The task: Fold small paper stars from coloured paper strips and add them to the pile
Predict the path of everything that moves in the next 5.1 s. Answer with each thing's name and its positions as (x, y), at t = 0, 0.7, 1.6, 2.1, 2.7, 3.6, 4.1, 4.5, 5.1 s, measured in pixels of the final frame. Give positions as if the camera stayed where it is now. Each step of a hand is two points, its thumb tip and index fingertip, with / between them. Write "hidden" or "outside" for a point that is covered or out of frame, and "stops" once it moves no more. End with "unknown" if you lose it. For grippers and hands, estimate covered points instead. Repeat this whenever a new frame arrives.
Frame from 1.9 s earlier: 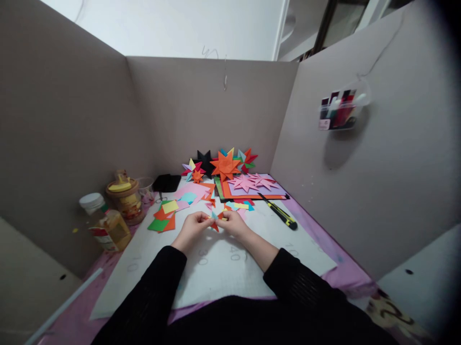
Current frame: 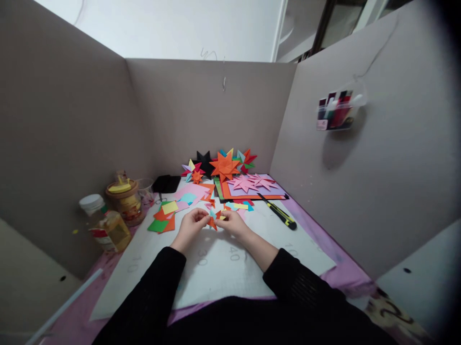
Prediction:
right hand: (215, 221)/(214, 223) (216, 220)/(216, 223) (216, 221)/(215, 222) (216, 220)/(216, 222) (216, 220)/(215, 222) (217, 219)/(224, 225) (217, 220)/(221, 225) (217, 219)/(217, 221) (218, 218)/(218, 222)

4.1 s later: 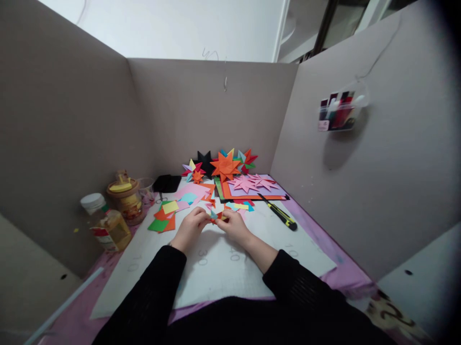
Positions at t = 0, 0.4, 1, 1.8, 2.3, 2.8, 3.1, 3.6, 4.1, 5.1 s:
left hand: (210, 219)/(212, 220) (211, 218)/(206, 215) (215, 218)/(204, 214) (212, 214)/(211, 217) (212, 215)/(209, 212) (212, 216)/(207, 211) (212, 216)/(208, 207) (213, 216)/(206, 212) (214, 220)/(212, 216) (213, 219)/(214, 219)
right hand: (217, 220)/(221, 225) (217, 219)/(217, 221) (218, 218)/(219, 222) (215, 219)/(215, 223) (217, 219)/(214, 219) (217, 216)/(222, 223) (216, 217)/(223, 224) (215, 219)/(222, 225) (216, 219)/(217, 221) (217, 219)/(219, 222)

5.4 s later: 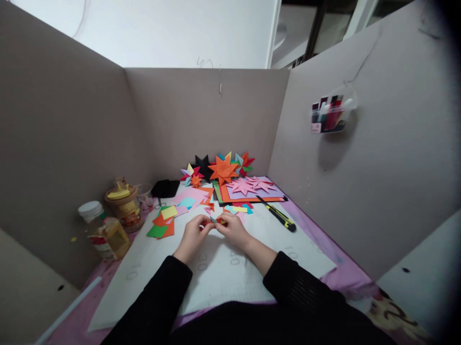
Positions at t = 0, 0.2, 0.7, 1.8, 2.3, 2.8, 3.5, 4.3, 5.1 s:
partly assembled multicoloured paper star: (215, 221) (216, 221) (215, 225) (215, 223) (215, 225) (238, 202) (234, 205) (220, 219) (219, 220)
folded yellow paper piece: hidden hidden hidden hidden hidden (223, 216) (223, 218) (212, 223) (212, 224)
left hand: (213, 223)/(212, 225) (211, 221)/(211, 225) (213, 222)/(205, 223) (214, 226)/(206, 214) (213, 228)/(207, 217) (203, 218)/(204, 219) (224, 213)/(219, 216) (211, 220)/(211, 219) (212, 221)/(211, 220)
right hand: (216, 224)/(217, 227) (216, 223)/(217, 226) (215, 229)/(220, 232) (218, 225)/(222, 227) (217, 227)/(220, 229) (242, 201)/(249, 207) (239, 203)/(243, 208) (223, 221)/(228, 224) (222, 222)/(226, 225)

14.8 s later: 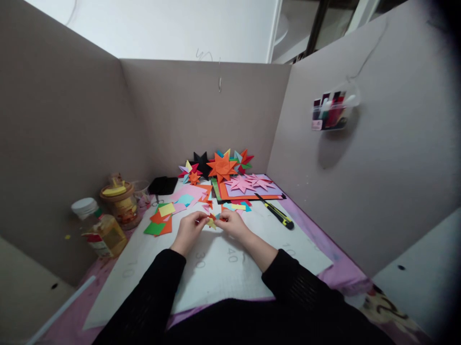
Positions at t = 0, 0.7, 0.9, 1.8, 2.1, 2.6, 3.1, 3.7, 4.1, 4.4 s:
partly assembled multicoloured paper star: (215, 219) (216, 219) (215, 220) (215, 223) (216, 222) (224, 210) (224, 210) (220, 213) stops
folded yellow paper piece: (210, 222) (211, 220) (209, 220) (210, 222) (211, 221) (221, 209) (221, 208) (215, 213) stops
folded pink paper piece: (206, 208) (206, 208) (206, 208) (206, 208) (206, 208) (206, 208) (208, 205) (209, 219) stops
left hand: (208, 219)/(208, 219) (212, 220)/(206, 208) (212, 219)/(205, 211) (212, 223)/(206, 212) (210, 222)/(205, 211) (203, 202)/(203, 205) (207, 208)/(204, 207) (207, 217)/(205, 217) stops
right hand: (216, 221)/(224, 226) (216, 220)/(225, 223) (215, 220)/(224, 225) (216, 225)/(216, 226) (218, 224)/(218, 225) (226, 212)/(226, 212) (227, 211)/(227, 212) (223, 215)/(223, 216) stops

